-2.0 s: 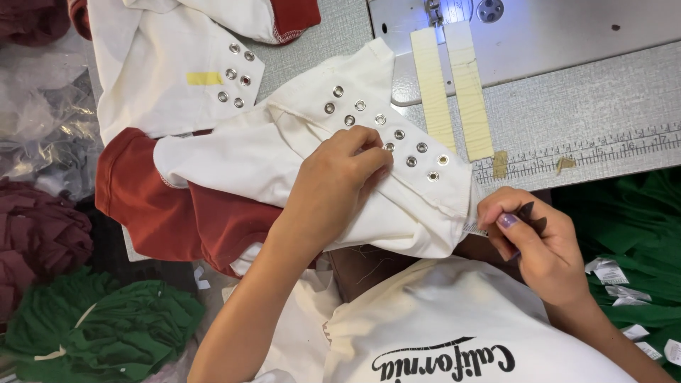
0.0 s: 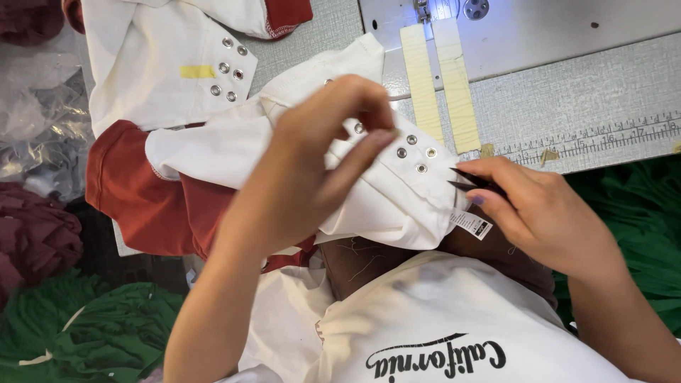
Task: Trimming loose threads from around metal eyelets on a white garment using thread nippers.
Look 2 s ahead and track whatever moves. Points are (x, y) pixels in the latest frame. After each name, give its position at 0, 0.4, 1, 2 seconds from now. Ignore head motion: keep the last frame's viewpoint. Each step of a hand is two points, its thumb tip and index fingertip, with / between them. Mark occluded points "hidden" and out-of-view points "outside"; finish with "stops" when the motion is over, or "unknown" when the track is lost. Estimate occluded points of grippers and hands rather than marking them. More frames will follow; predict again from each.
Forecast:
black thread nippers: (476, 182) (509, 162) (501, 195) (456, 186)
left hand: (378, 129)/(375, 130) (106, 141)/(142, 168) (420, 185)/(419, 190) (415, 173)/(413, 181)
right hand: (474, 198)/(463, 167) (507, 176)/(494, 142) (485, 210)/(479, 173) (440, 192)/(453, 184)

